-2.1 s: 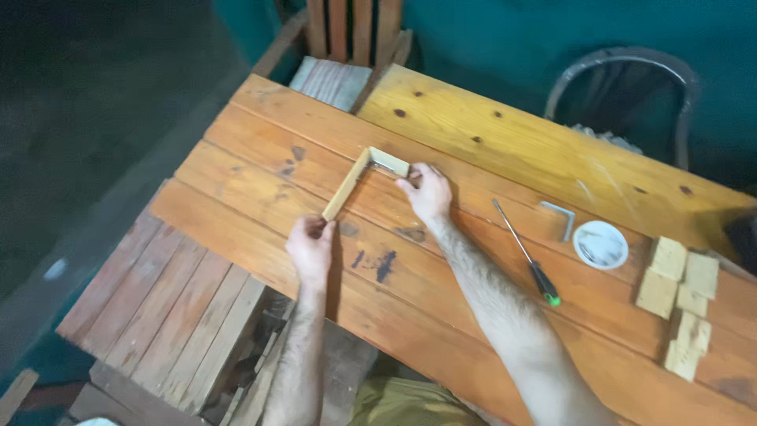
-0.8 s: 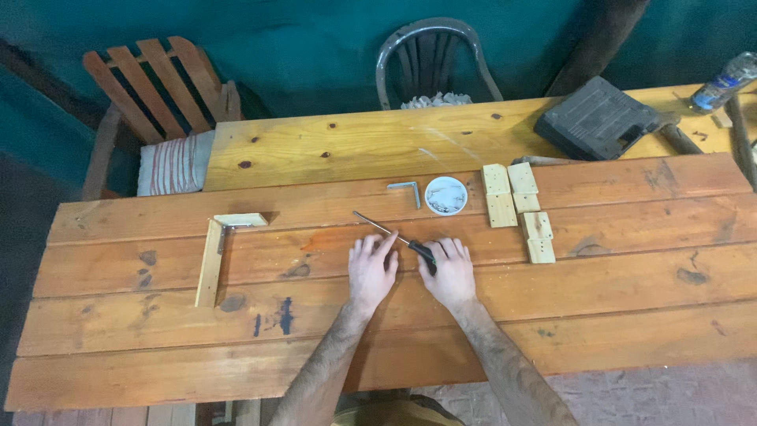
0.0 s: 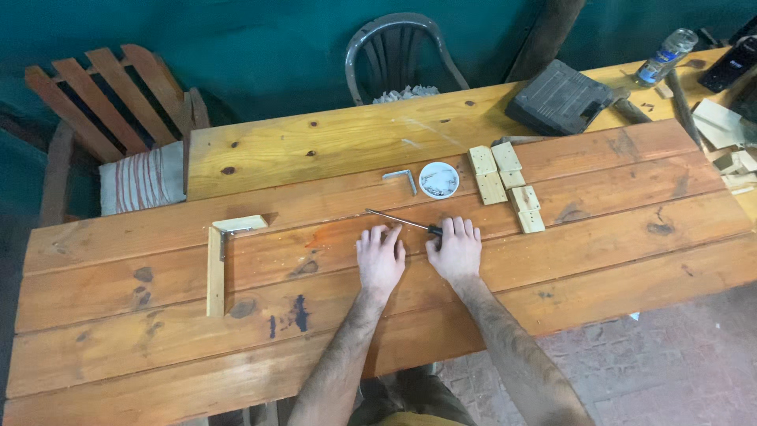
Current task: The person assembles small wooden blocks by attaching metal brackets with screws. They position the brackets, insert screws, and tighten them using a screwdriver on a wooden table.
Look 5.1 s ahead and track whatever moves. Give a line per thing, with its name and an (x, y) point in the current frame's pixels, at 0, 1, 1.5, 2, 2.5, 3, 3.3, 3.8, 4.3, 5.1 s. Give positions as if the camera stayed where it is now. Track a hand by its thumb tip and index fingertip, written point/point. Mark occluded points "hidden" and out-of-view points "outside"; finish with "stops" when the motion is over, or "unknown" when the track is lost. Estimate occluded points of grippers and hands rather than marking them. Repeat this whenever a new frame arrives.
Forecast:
black and green screwdriver: (420, 226) (361, 250) (361, 250) (395, 236) (430, 221) (437, 213) (429, 208) stops
long wooden block with holes: (530, 217) (470, 215) (455, 222) (399, 236) (374, 247) stops
short wooden block with holes: (525, 199) (466, 201) (448, 208) (379, 226) (354, 236) (338, 229) (348, 222) (349, 221) (338, 219) (333, 220)
left hand: (399, 243)/(402, 228) (432, 225)/(431, 211) (435, 220)/(433, 204) (391, 239)/(374, 215) (366, 246)/(350, 227) (341, 231)/(328, 220) (352, 224)/(340, 216) (355, 231)/(338, 216) (345, 229)/(322, 212) (330, 233)/(325, 225)
right hand: (438, 243)/(443, 231) (452, 231)/(466, 219) (447, 230)/(461, 215) (399, 255)/(409, 219) (428, 232)/(427, 228) (420, 237)/(421, 230) (403, 253)/(401, 243) (402, 253)/(397, 249) (409, 184)/(405, 174) (409, 182)/(400, 175)

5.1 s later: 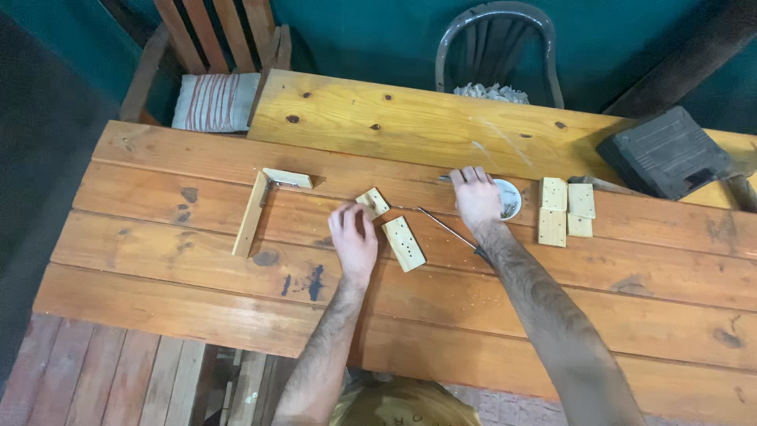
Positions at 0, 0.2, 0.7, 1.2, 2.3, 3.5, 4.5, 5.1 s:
metal L-bracket: (446, 179) (444, 178) (446, 182) (444, 212) (426, 240) (410, 238) (414, 237) (432, 240)
left hand: (365, 216)/(363, 206) (401, 233)/(386, 222) (405, 245)/(385, 223) (408, 238)/(398, 217) (410, 235)/(407, 221) (409, 232)/(409, 221) (414, 241)/(408, 221) (417, 241)/(411, 222)
right hand: (462, 190)/(456, 180) (460, 188)/(453, 179) (459, 190)/(455, 187) (445, 206)/(444, 201) (416, 231)/(416, 233) (421, 223)/(416, 218) stops

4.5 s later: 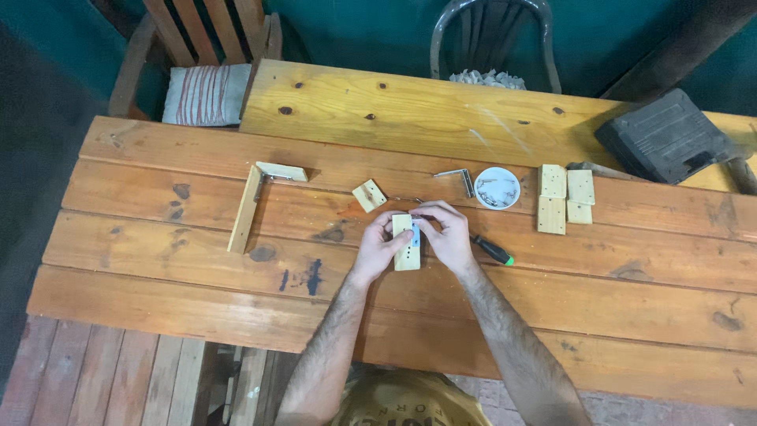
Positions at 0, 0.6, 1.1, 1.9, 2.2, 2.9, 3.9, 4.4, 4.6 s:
long wooden block with holes: (406, 241) (408, 242) (410, 246) (410, 241) (440, 223) (456, 207) (424, 226) (403, 241) (405, 244)
metal L-bracket: (416, 230) (417, 229) (419, 231) (418, 225) (451, 206) (464, 188) (431, 208) (410, 224) (413, 226)
left hand: (413, 232)/(407, 212) (416, 232)/(410, 213) (419, 235)/(413, 218) (419, 230)/(412, 213) (451, 211)/(443, 192) (465, 195)/(460, 174) (435, 213)/(429, 191) (414, 230)/(409, 207) (416, 233)/(413, 209)
right hand: (415, 218)/(412, 211) (418, 217)/(414, 211) (419, 225)/(414, 216) (469, 211)/(465, 206) (498, 202)/(495, 194) (483, 196)/(479, 191) (436, 209)/(439, 201) (421, 230)/(418, 227) (425, 235)/(424, 232)

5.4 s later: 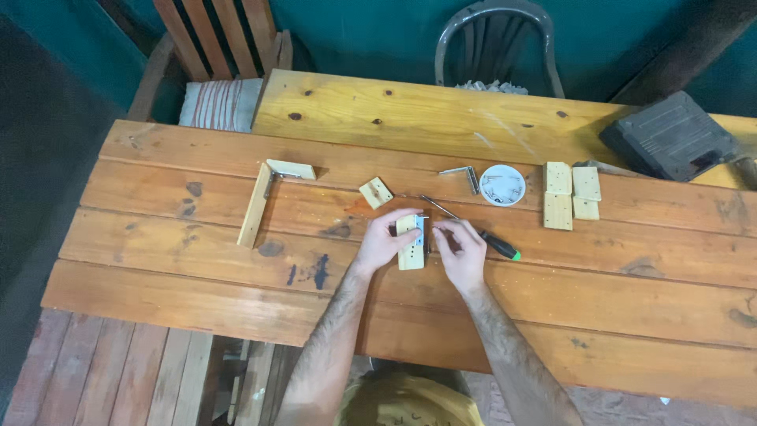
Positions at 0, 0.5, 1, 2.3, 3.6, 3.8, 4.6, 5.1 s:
right hand: (436, 230)/(434, 227) (424, 228)/(422, 227) (420, 231)/(416, 231) (419, 233)/(424, 227) (424, 230)/(424, 229) (423, 229)/(425, 227) (420, 241)/(430, 215) (423, 236)/(434, 217)

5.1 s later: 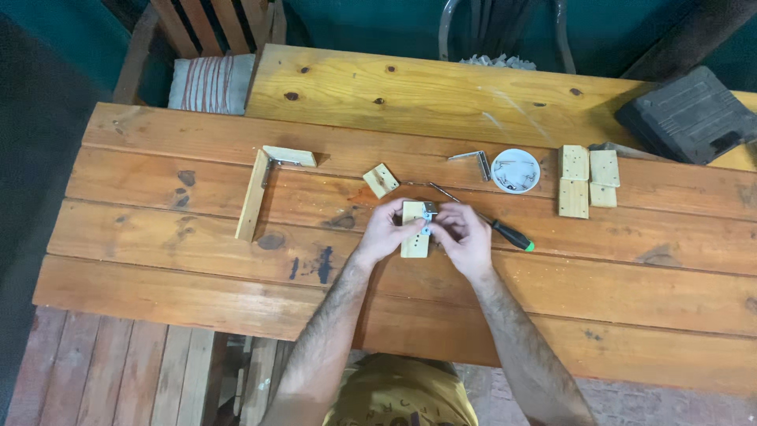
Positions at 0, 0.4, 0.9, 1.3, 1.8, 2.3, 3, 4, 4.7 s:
black and green screwdriver: (487, 220) (489, 223) (493, 238) (482, 244) (478, 238) (477, 231) stops
long wooden block with holes: (415, 230) (411, 228) (400, 220) (390, 215) stops
metal L-bracket: (427, 215) (423, 213) (413, 206) (403, 198) stops
small screw: (428, 217) (424, 214) (412, 210) (405, 201) stops
left hand: (426, 225)/(424, 208) (419, 223)/(418, 208) (417, 216)/(413, 204) (405, 207)/(403, 200) (401, 206)/(400, 204) (402, 207)/(399, 209) stops
right hand: (430, 226)/(442, 206) (488, 237)/(499, 225) (501, 251)/(506, 240) (496, 255)/(491, 246) (497, 247)/(490, 240) (498, 242)/(491, 233) (488, 243)/(486, 229) (491, 234)/(485, 225) (487, 241)/(484, 216)

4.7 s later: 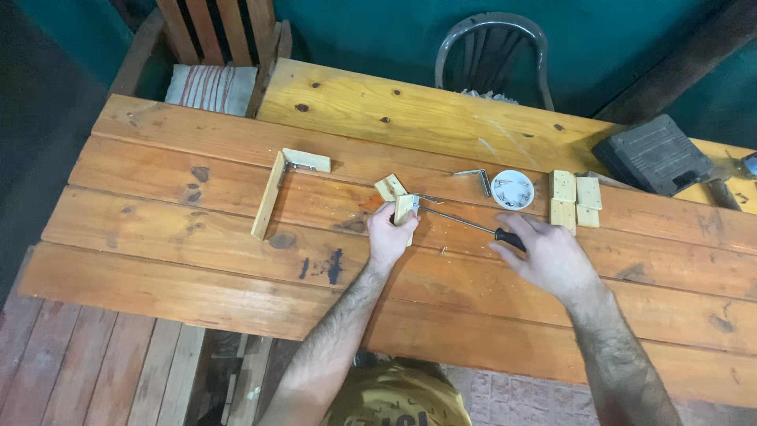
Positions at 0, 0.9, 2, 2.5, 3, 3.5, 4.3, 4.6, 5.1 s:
right hand: (498, 245)/(496, 223) (500, 239)/(501, 233) (495, 238)/(504, 239) stops

